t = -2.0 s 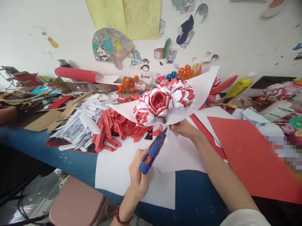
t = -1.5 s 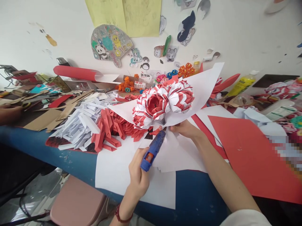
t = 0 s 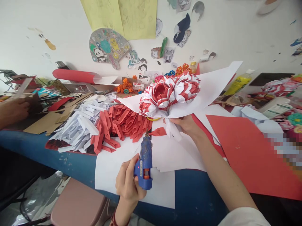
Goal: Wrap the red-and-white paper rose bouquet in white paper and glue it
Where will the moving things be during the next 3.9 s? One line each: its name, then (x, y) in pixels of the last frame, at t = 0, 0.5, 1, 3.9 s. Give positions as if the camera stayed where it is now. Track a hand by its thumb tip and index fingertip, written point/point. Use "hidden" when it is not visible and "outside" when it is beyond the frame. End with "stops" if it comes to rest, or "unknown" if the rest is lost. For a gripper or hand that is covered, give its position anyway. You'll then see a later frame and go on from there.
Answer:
red-and-white paper rose bouquet in white wrapping: (172, 98) (180, 93) (188, 88) (195, 55)
blue hot glue gun: (145, 163) (151, 151) (157, 145) (154, 142)
left hand: (136, 175)/(139, 155) (143, 160)/(145, 147) (150, 150)/(151, 142) (183, 75)/(182, 80)
right hand: (168, 118)/(170, 112) (173, 115)/(175, 109) (179, 109)/(182, 105) unknown

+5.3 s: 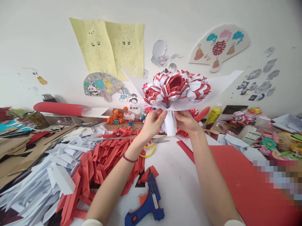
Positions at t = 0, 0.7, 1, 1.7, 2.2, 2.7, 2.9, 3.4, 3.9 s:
red-and-white paper rose bouquet in white wrapping: (175, 94) (177, 93) (180, 92) (184, 96) (183, 96) (182, 97) (182, 97) (177, 98) (167, 103)
left hand: (169, 110)/(160, 120) (167, 109)/(166, 117) (173, 115)/(171, 115) (174, 116)/(170, 118) (172, 114)/(169, 117) (175, 115)/(164, 120) (175, 116)/(166, 121) (171, 114)/(165, 123) (156, 118)/(156, 121)
right hand: (173, 112)/(167, 109) (177, 110)/(170, 108) (179, 109)/(172, 110) (175, 114)/(172, 108) (174, 114)/(171, 107) (172, 115)/(167, 110) (173, 115)/(168, 109) (171, 114)/(169, 109) (164, 120)/(164, 115)

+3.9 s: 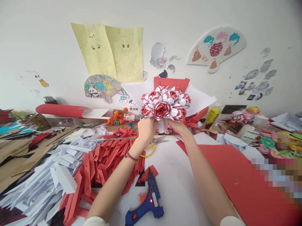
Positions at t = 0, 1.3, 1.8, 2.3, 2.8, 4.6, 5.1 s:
red-and-white paper rose bouquet in white wrapping: (166, 104) (161, 107) (161, 107) (162, 105) (158, 107) (170, 105) (168, 109)
left hand: (156, 119)/(156, 122) (155, 121)/(155, 124) (153, 120)/(153, 124) (154, 117)/(153, 120) (152, 118)/(153, 124) (157, 121)/(156, 123) (152, 113)/(150, 106)
right hand: (163, 121)/(163, 116) (159, 118)/(154, 115) (158, 120)/(154, 118) (157, 117)/(155, 119) (155, 121)/(150, 117) (162, 118)/(160, 115) unknown

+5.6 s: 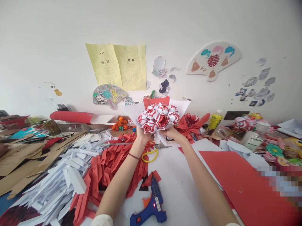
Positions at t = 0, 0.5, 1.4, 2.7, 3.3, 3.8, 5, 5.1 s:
right hand: (158, 132)/(156, 126) (157, 134)/(155, 131) (155, 133)/(152, 129) (155, 134)/(152, 131) stops

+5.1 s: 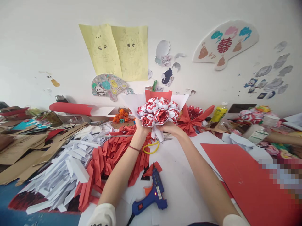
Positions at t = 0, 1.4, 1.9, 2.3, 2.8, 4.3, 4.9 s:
red-and-white paper rose bouquet in white wrapping: (158, 112) (183, 132) (177, 132) (178, 132) stops
large red paper sheet: (251, 183) (251, 183) (251, 183) (251, 183) (251, 183) (250, 185) (247, 150)
left hand: (140, 107)/(148, 105) (165, 145)/(165, 144) (171, 149)/(173, 144) (174, 152)/(176, 147) (174, 152)/(175, 148) outside (232, 168)/(232, 160)
right hand: (156, 127)/(154, 124) (186, 147)/(180, 148) (179, 145)/(175, 146) (179, 143)/(175, 145) (181, 145)/(178, 149) outside outside

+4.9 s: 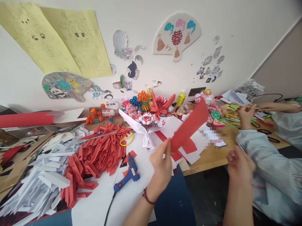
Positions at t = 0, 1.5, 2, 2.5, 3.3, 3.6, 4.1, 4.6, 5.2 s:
large red paper sheet: (189, 127) outside (140, 225) (143, 220) (145, 209) (145, 209) (144, 206) (144, 202) (147, 201)
white paper sheet with a red scrap on top: (191, 146) (184, 139) (183, 137) (181, 137) (179, 139) (179, 141) (180, 141) (180, 139) (180, 136)
left hand: (168, 146)/(170, 140) (100, 189)/(102, 186) (123, 182)/(128, 180) (128, 179)/(134, 177) (131, 176)/(135, 176) (132, 175)/(135, 176) (132, 174)/(135, 175) (133, 173)/(138, 173) (135, 170)/(140, 171)
right hand: (234, 146)/(232, 147) (199, 145)/(199, 144) (199, 138)/(199, 133) unknown

